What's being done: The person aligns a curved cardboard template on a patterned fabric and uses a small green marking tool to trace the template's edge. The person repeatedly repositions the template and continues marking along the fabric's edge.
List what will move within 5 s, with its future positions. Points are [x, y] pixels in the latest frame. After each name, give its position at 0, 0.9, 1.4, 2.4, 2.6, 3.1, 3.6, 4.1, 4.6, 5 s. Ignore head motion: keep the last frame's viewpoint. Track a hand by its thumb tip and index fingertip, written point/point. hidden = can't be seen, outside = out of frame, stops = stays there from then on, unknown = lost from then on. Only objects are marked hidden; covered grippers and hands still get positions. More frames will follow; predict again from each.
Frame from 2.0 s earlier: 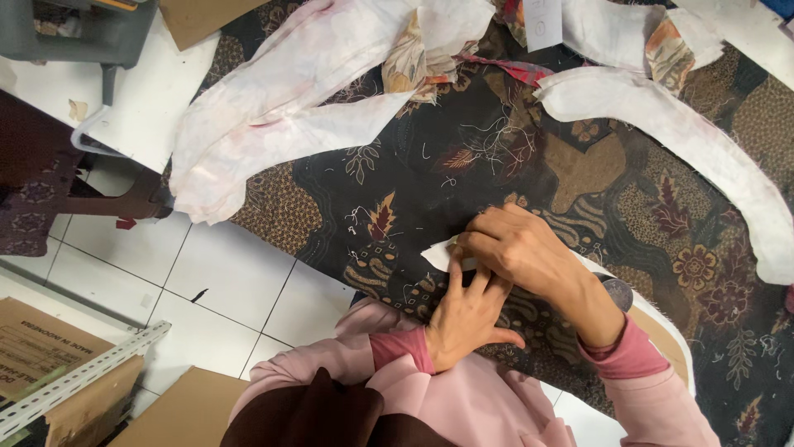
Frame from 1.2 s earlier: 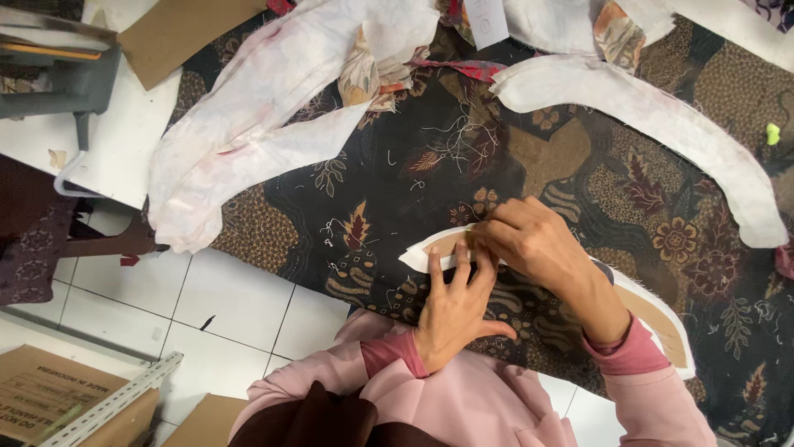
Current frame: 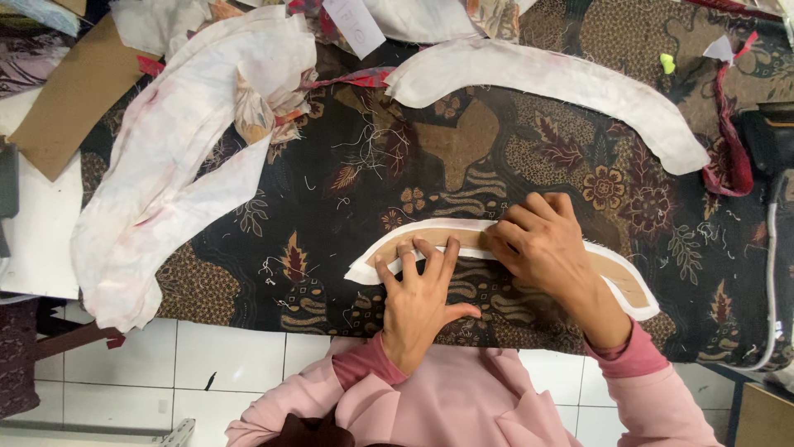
small green marking tool: hidden hidden [382, 249] [411, 251] [391, 261] [377, 267] [386, 268] [407, 260] [394, 261] [386, 264]
left hand: [480, 313]/[449, 234] [473, 316]/[432, 242] [476, 322]/[437, 251] [390, 252]/[410, 240] [391, 259]/[410, 240] [395, 256]/[411, 241] [391, 259]/[410, 243] [392, 260]/[407, 246] stops
right hand: [488, 240]/[494, 234] [441, 240]/[438, 230] [400, 253]/[389, 244] [419, 257]/[419, 248] [399, 271]/[399, 261] [385, 273]/[387, 267] [388, 276]/[392, 270] [417, 271]/[412, 259] [408, 265]/[394, 258] [402, 270]/[391, 264]

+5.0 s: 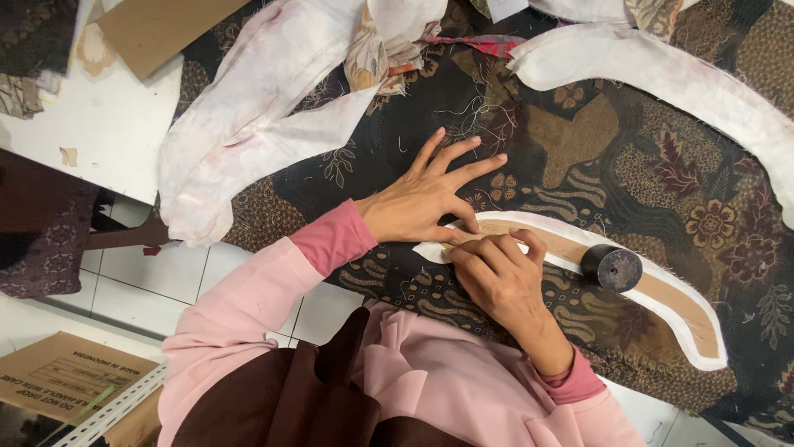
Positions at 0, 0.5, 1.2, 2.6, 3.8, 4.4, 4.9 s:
small green marking tool: [448, 250] [486, 244] [463, 246] [516, 252] hidden hidden hidden
left hand: [455, 247]/[466, 235] [450, 247]/[465, 236] [467, 237]/[478, 228] [491, 233]/[498, 234] [511, 247]/[506, 246] [509, 254]/[523, 249] [595, 302]/[645, 260]
right hand: [461, 260]/[455, 251] [493, 252]/[490, 243] [474, 253]/[470, 245] [525, 262]/[530, 254] [545, 281]/[552, 271] [617, 310]/[627, 312] [608, 307]/[620, 308]

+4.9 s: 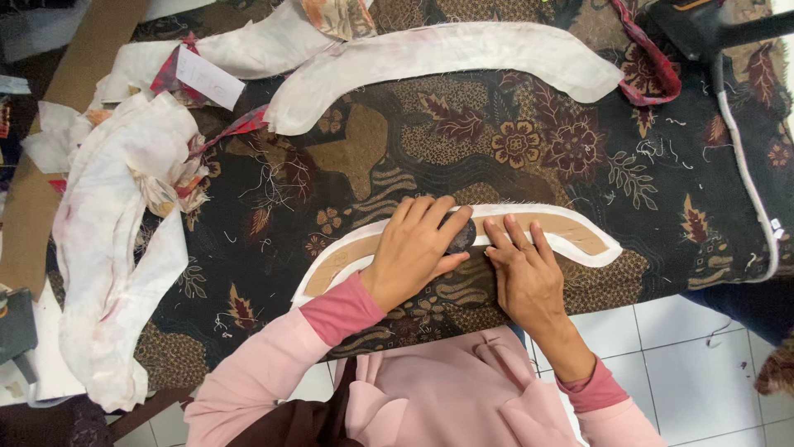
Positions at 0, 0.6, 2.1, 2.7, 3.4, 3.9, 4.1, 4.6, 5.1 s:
round black pattern weight: [457, 231] [392, 235] [378, 240] stops
small green marking tool: hidden hidden [417, 221] [428, 223] [433, 224] [484, 218] [480, 217] [504, 218] [526, 218]
left hand: [467, 259]/[471, 203] [416, 270]/[405, 213] [515, 294]/[491, 238] [515, 293]/[493, 235] [516, 291]/[492, 238] [517, 292]/[493, 233] [518, 294]/[497, 238] [532, 299]/[510, 238] [540, 302]/[525, 231]
right hand: [494, 251]/[497, 248] [495, 251]/[497, 250] [428, 232]/[425, 218] [437, 234]/[436, 224] [444, 233]/[445, 223] [498, 230]/[491, 218] [491, 229]/[486, 218] [513, 231]/[509, 218] [536, 233]/[532, 218]

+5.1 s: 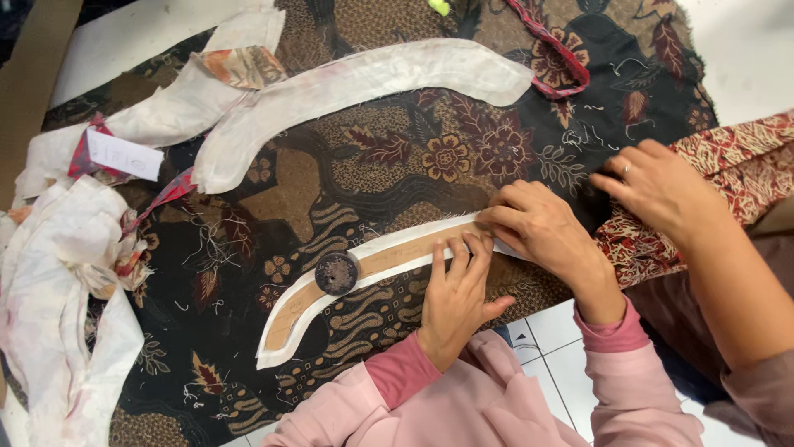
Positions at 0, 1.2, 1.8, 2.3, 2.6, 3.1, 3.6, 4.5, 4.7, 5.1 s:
small green marking tool: [476, 221] [512, 222] [532, 232] [542, 236] [554, 240] [566, 244] [570, 251] [552, 237] [569, 247] [570, 245]
left hand: [513, 298]/[482, 232] [527, 300]/[506, 230] [534, 309]/[525, 236] [536, 309]/[535, 236] [537, 310]/[538, 237] [535, 311]/[542, 236] unknown
right hand: [489, 233]/[482, 220] [522, 236]/[520, 221] [538, 243]/[538, 229] [555, 248]/[554, 235] [564, 253]/[562, 241] [575, 258]/[573, 246] [577, 257]/[578, 250] [559, 245]/[560, 238] [571, 252]/[576, 247] [576, 255]/[578, 250]

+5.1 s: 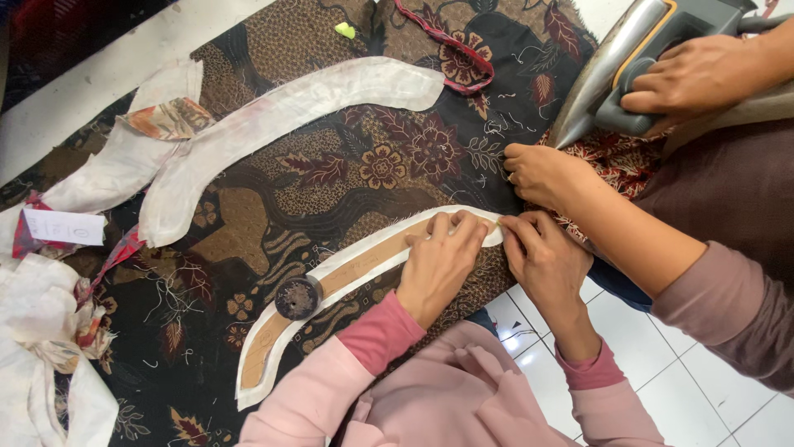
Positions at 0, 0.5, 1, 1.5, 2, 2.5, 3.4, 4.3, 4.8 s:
small green marking tool: [499, 221] [494, 230] [490, 231] [494, 225] [491, 236] [473, 237] [468, 238] [452, 237] [440, 235]
left hand: [468, 248]/[477, 221] [468, 232]/[475, 222] [467, 232]/[477, 225] [464, 232]/[475, 224] [465, 226]/[485, 226] [460, 223]/[486, 225] [459, 226]/[479, 227] [425, 222]/[441, 227] [424, 233]/[439, 229]
right hand: [507, 229]/[507, 224] [510, 236]/[500, 229] [508, 233]/[497, 228] [511, 230]/[499, 225] [507, 242]/[500, 235] [488, 244]/[481, 237] [477, 243]/[471, 234] [461, 241]/[459, 235] [447, 241]/[445, 233]

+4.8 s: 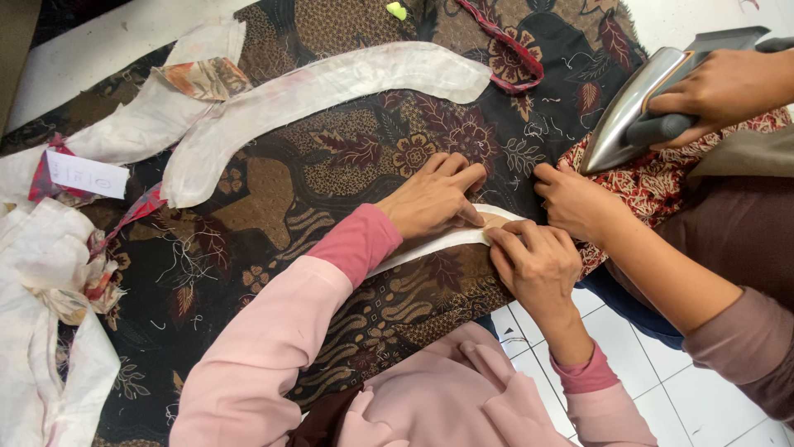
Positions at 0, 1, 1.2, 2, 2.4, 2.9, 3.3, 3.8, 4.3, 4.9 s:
small green marking tool: [485, 233] [467, 231] [447, 234] hidden hidden hidden hidden hidden hidden hidden
left hand: [466, 227]/[482, 226] [430, 226]/[455, 226] [434, 222]/[457, 226] [434, 223]/[448, 227] [386, 240]/[398, 241] [383, 237]/[404, 243] [379, 239]/[406, 241] [378, 238]/[403, 241] [362, 247]/[384, 249] [365, 248]/[382, 249]
right hand: [492, 240]/[492, 231] [476, 238]/[473, 229] [459, 239]/[455, 231] [436, 242]/[432, 237] [437, 244]/[432, 238] [427, 245]/[422, 239] [412, 250]/[407, 243] [397, 256]/[391, 249] [399, 257]/[389, 251] [367, 271]/[358, 262]

